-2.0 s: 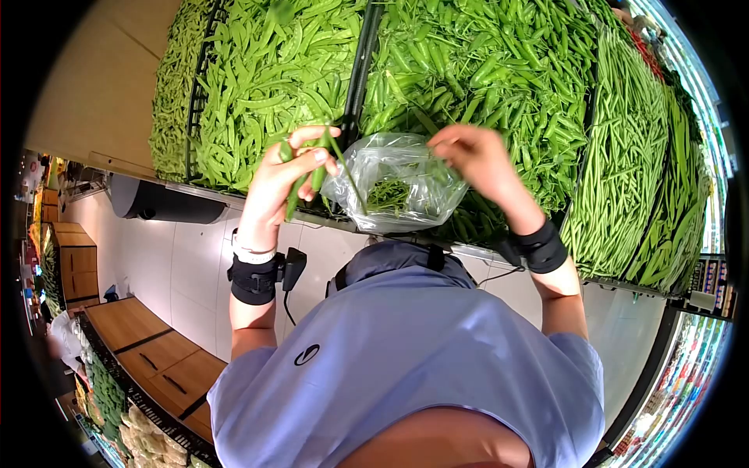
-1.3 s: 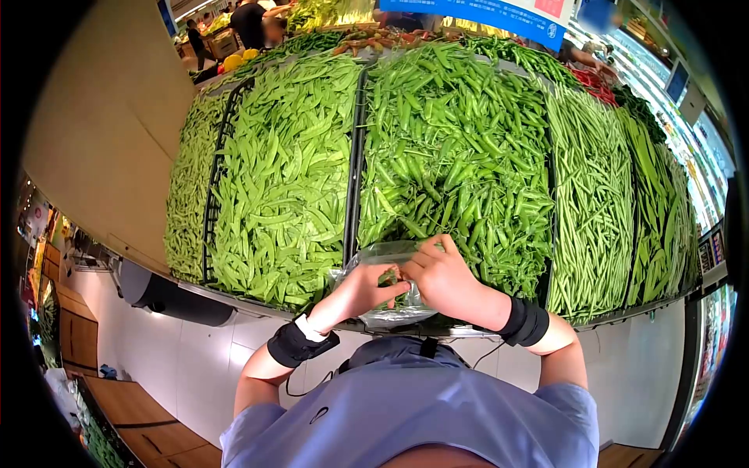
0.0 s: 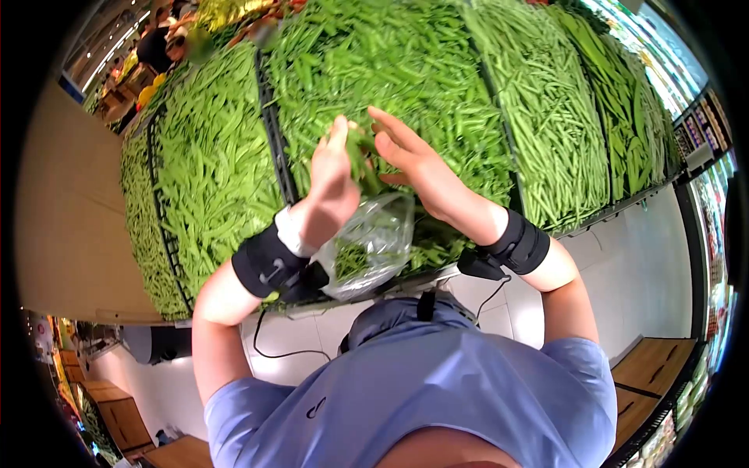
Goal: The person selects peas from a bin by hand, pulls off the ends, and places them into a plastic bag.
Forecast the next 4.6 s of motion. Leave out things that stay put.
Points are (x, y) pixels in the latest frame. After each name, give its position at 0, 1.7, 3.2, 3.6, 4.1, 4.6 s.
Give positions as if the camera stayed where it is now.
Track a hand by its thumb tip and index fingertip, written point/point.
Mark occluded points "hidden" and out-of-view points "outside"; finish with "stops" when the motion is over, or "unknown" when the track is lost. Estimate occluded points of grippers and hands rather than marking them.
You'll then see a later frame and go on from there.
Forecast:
green pea pod: hidden hidden (481, 220) (498, 220) (418, 286) (385, 262)
thin pea stem: hidden hidden (528, 196) (509, 202) hidden hidden
left hand: (337, 117)/(351, 124) outside/(474, 4) (466, 221)/(465, 220) (494, 218)/(495, 208) (384, 246)/(403, 239) (352, 236)/(360, 218)
right hand: (381, 131)/(372, 113) (588, 83)/(578, 63) (546, 185)/(541, 189) (522, 183)/(513, 191) (456, 199)/(448, 209) (393, 261)/(390, 253)

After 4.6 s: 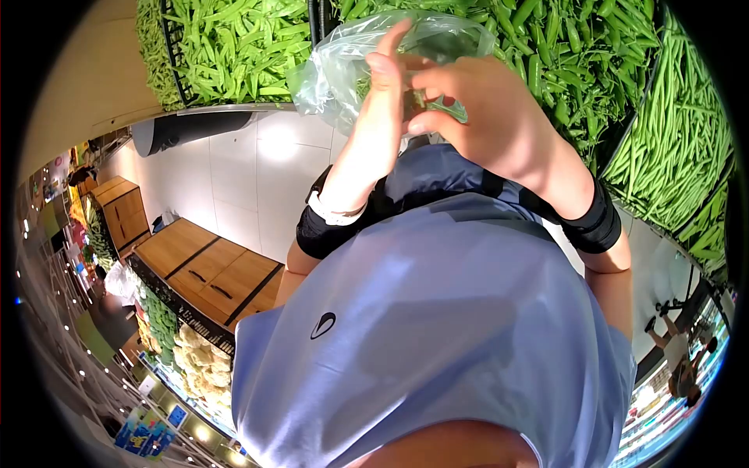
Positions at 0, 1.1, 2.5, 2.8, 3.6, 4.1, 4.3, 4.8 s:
green pea pod: (412, 108) hidden (516, 124) (537, 131) hidden hidden hidden (452, 41)
green pea pod: hidden hidden hidden (566, 133) (505, 181) (333, 166) (333, 110) hidden
left hand: (362, 50)/(405, 25) (382, 153)/(381, 162) (533, 135)/(534, 129) (557, 144)/(556, 117) (542, 154)/(536, 170) (363, 137)/(359, 164) (290, 34)/(311, 66) (488, 54)/(492, 59)
right hand: (426, 113)/(426, 98) (447, 170)/(439, 157) (564, 164)/(572, 165) (591, 170)/(596, 172) (567, 167)/(559, 157) (544, 114)/(525, 104) (427, 83)/(403, 47) (565, 130)/(575, 128)

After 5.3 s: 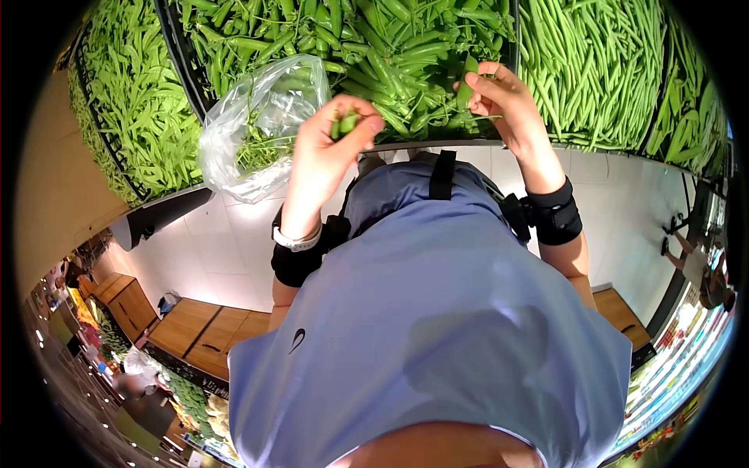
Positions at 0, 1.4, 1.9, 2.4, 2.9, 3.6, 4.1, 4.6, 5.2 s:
green pea pod: (346, 123) (311, 216) (206, 208) hidden hidden hidden hidden hidden hidden
green pea pod: (466, 89) (375, 197) (390, 131) hidden hidden hidden hidden hidden hidden
left hand: (376, 121)/(376, 117) (336, 235)/(341, 234) (227, 208)/(239, 210) (157, 104)/(171, 119) unknown
right hand: (472, 78)/(475, 73) (368, 225)/(359, 220) (375, 186)/(366, 178) (407, 98)/(397, 94) unknown

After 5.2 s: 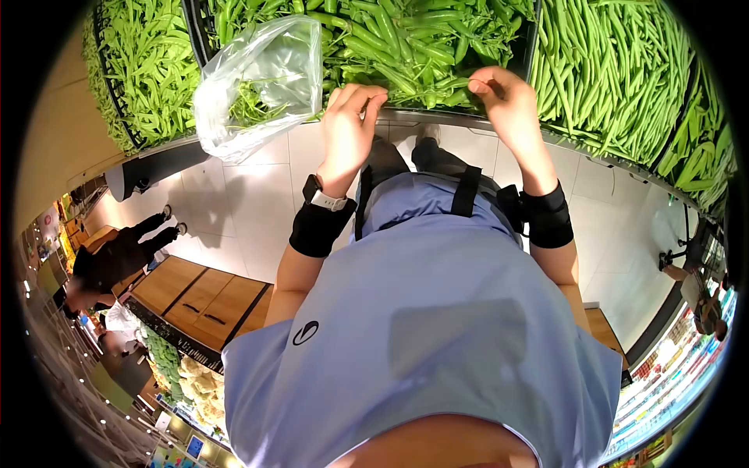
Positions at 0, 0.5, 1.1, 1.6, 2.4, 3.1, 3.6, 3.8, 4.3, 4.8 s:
green pea pod: (401, 82) (397, 81) (374, 83) (302, 109) hidden hidden hidden (481, 140) (421, 85) (504, 68)
left hand: (381, 100)/(381, 95) (356, 59)/(366, 56) (322, 91)/(307, 53) (273, 135)/(266, 132) (222, 118)/(219, 118) (131, 240)/(135, 228) (221, 111)/(225, 93) (178, 99)/(180, 97) (166, 64)/(229, 41) (385, 89)/(382, 68)
right hand: (475, 82)/(475, 80) (477, 67)/(479, 47) (360, 90)/(364, 87) (280, 124)/(285, 114) (234, 109)/(233, 101) (132, 245)/(145, 233) (395, 119)/(407, 119) (455, 132)/(473, 130) (409, 90)/(422, 76) (469, 59)/(470, 65)

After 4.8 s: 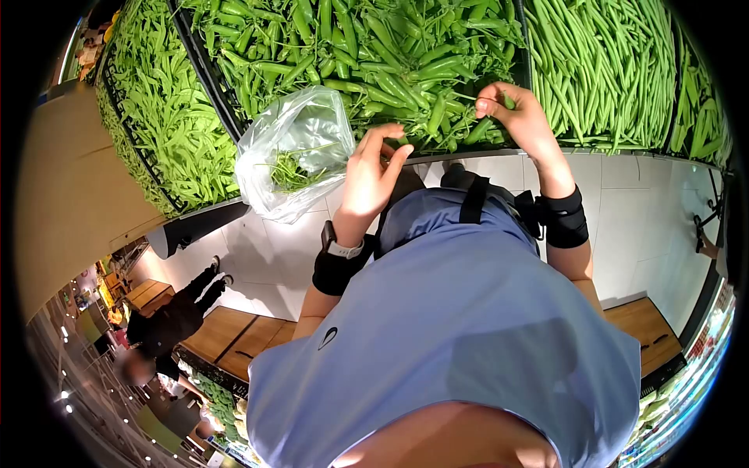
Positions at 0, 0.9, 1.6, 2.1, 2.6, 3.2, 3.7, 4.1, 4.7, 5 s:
green pea pod: (508, 103) (487, 139) (535, 144) (513, 133) (493, 123) (570, 170) (516, 119) (484, 93) (570, 101) (557, 125)
green pea pod: hidden hidden hidden hidden hidden hidden hidden hidden (518, 118) (523, 145)
left hand: (409, 147)/(402, 127) (469, 146)/(462, 140) (367, 196)/(373, 201) (334, 188)/(344, 177) (449, 122)/(445, 83) (438, 151)/(431, 147) (405, 116)/(408, 114) (416, 84)/(417, 83) (482, 122)/(475, 90) (525, 159)/(521, 151)
right hand: (476, 102)/(478, 107) (466, 152)/(469, 131) (496, 155)/(495, 155) (311, 101)/(308, 103) (487, 128)/(473, 116) (573, 140)/(550, 135) (502, 126)/(496, 118) (458, 111)/(465, 79) (548, 103)/(546, 110) (534, 140)/(534, 143)

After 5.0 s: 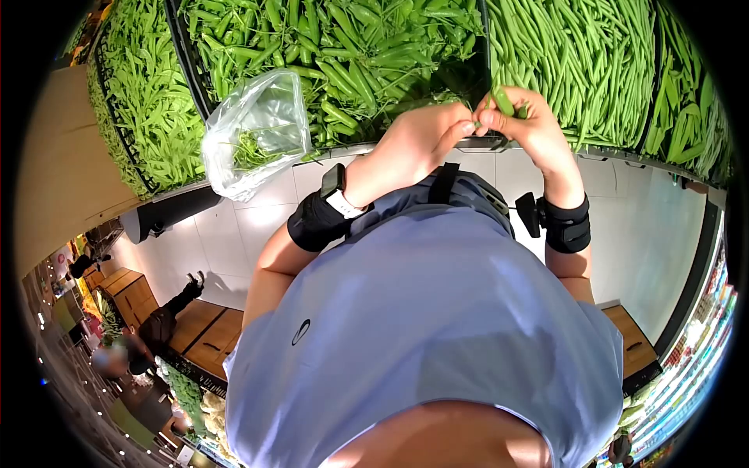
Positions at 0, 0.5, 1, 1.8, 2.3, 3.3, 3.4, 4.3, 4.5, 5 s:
green pea pod: (503, 102) (498, 154) (333, 181) (225, 277) (208, 274) (377, 140) (429, 134) (509, 112) (414, 95) (326, 130)
green pea pod: (468, 122) (396, 155) (280, 163) hidden hidden (352, 142) (410, 119) (495, 105) (391, 95) (309, 133)
thin pea stem: hidden hidden hidden hidden hidden hidden hidden (333, 65) (321, 92) (213, 131)
left hand: (469, 135)/(467, 129) (423, 169)/(419, 182) (293, 169)/(303, 182) (213, 255)/(216, 249) (122, 249)/(134, 248) (336, 113)/(361, 104) (361, 98)/(373, 81) (324, 41)/(340, 41) (309, 71)/(329, 68) (221, 139)/(231, 129)
right hand: (478, 116)/(480, 121) (443, 162)/(445, 158) (320, 163)/(281, 123) (229, 254)/(222, 245) (203, 237)/(212, 245) (350, 153)/(349, 131) (402, 142)/(396, 126) (479, 103)/(473, 101) (382, 113)/(381, 87) (297, 153)/(310, 154)

